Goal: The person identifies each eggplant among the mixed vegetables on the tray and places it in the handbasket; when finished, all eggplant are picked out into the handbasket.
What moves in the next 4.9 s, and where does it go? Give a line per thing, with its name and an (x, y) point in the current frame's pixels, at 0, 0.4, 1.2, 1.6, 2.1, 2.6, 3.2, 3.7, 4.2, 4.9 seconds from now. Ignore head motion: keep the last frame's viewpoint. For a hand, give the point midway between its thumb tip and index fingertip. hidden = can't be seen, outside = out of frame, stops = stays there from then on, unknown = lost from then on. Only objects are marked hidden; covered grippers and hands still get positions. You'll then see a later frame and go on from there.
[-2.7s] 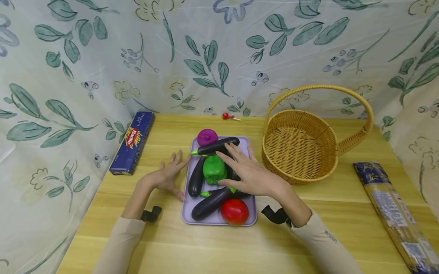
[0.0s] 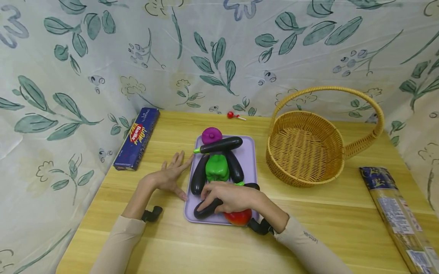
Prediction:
dark purple eggplant: (213, 205) (213, 206) (271, 145) (306, 128) (308, 125) (307, 129) (306, 134) (305, 134) (303, 136) (302, 140)
right hand: (210, 214) (209, 213) (263, 151) (300, 128) (304, 123) (301, 124) (299, 128) (300, 128) (299, 130) (295, 126)

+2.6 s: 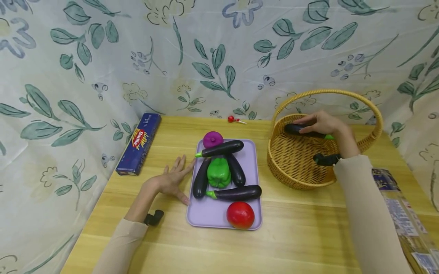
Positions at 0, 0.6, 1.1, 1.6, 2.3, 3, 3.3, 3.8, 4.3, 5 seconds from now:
dark purple eggplant: (307, 132) (306, 136) (304, 137) (302, 138) stops
right hand: (301, 127) (299, 131) (300, 131) (299, 132) (295, 129) (258, 130) (233, 138) (222, 150) (226, 149) (225, 150)

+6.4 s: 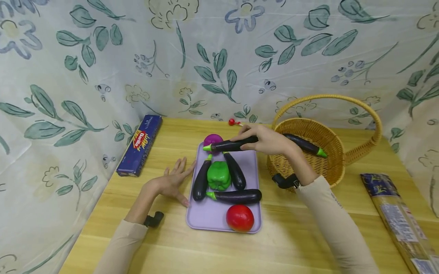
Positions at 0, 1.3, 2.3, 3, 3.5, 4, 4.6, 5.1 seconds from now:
dark purple eggplant: (232, 145) (311, 145) (303, 151) stops
right hand: (240, 146) (318, 143) (307, 149) (308, 150) (307, 150) (308, 151) (305, 147) (272, 152)

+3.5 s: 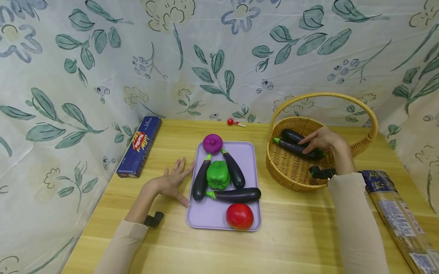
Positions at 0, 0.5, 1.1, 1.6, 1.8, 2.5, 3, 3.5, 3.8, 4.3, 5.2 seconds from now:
dark purple eggplant: (234, 169) (234, 169) (234, 169) (234, 169) (234, 169) (234, 169) (234, 169) (249, 157) (283, 148) (305, 152) (297, 154)
right hand: (305, 148) (306, 149) (303, 144) (270, 150) (251, 154) (235, 165) (235, 165) (253, 153) (286, 145) (307, 152) (300, 155)

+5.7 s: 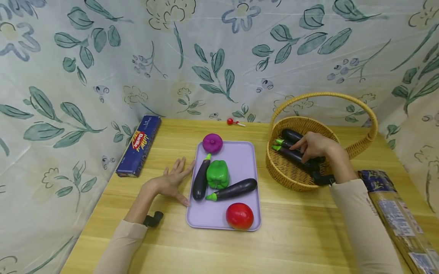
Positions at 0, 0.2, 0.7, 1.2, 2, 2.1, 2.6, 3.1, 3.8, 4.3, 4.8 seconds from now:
dark purple eggplant: (233, 190) (233, 190) (233, 190) (233, 190) (233, 190) (233, 189) (233, 191) (243, 185) (302, 146) (306, 144) (302, 144)
right hand: (300, 157) (299, 154) (268, 160) (244, 188) (242, 191) (241, 191) (241, 193) (252, 185) (310, 147) (311, 140) (307, 142)

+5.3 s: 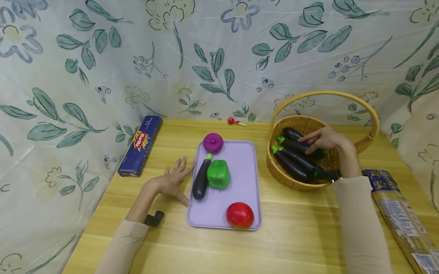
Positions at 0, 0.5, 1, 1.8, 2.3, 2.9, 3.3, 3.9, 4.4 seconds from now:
right hand: (306, 146) (305, 149) (305, 149) (287, 149) (230, 165) (200, 189) (199, 192) stops

